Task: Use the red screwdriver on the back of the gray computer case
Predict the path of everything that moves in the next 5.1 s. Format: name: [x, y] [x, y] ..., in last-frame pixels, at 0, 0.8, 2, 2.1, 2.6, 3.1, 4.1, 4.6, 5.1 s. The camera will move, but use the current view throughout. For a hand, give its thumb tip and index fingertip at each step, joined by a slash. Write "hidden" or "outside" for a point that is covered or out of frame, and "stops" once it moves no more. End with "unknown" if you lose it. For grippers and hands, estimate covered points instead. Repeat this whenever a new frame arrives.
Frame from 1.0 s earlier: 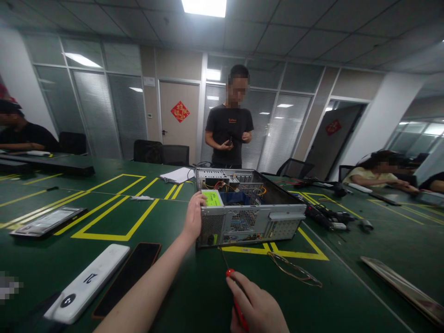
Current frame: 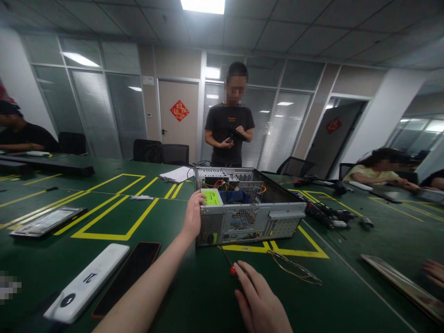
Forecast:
red and black screwdriver: [234, 272] [240, 271] [238, 279] [237, 280] [233, 285] [235, 281] [238, 274] [242, 271] [243, 270]
right hand: [243, 290]/[232, 264] [246, 283]/[239, 258] [240, 294]/[239, 289] [237, 293]/[236, 290] [237, 280]/[222, 290] unknown

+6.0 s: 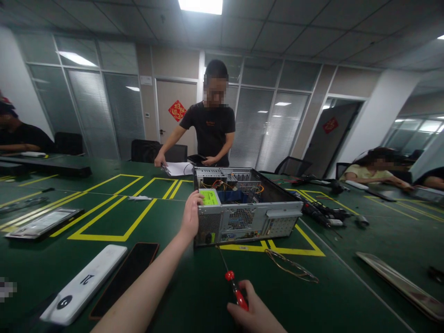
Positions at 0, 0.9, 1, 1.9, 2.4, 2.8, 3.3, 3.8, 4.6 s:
right hand: [225, 298]/[231, 289] [235, 285]/[222, 293] [236, 283]/[228, 294] [236, 280]/[230, 296] [233, 282]/[231, 299] [238, 281]/[228, 287] [234, 280]/[231, 295] [239, 277]/[234, 288] [233, 277]/[230, 286]

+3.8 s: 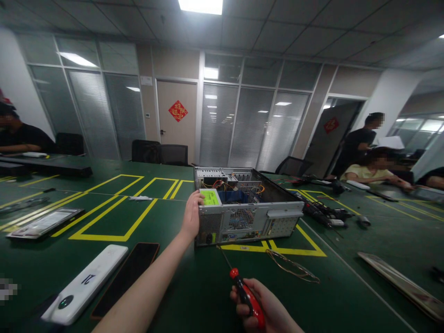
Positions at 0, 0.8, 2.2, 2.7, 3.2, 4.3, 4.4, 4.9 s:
red and black screwdriver: [237, 281] [235, 278] [252, 247] [253, 247] [245, 249] [234, 256] [235, 255] [240, 252]
left hand: [195, 202]/[204, 206] [195, 202]/[204, 207] [206, 200]/[207, 208] [206, 200]/[207, 208] [206, 200]/[207, 207] [194, 200]/[199, 207] stops
right hand: [240, 277]/[234, 288] [233, 277]/[230, 286] [265, 266]/[258, 253] [264, 266]/[257, 253] [252, 269]/[246, 241] [244, 287]/[239, 265] [247, 283]/[240, 264] [253, 276]/[247, 252]

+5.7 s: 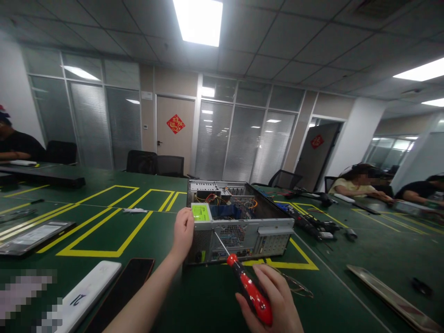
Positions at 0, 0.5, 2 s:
right hand: [246, 291]/[250, 266] [253, 297]/[244, 276] [253, 289]/[252, 262]

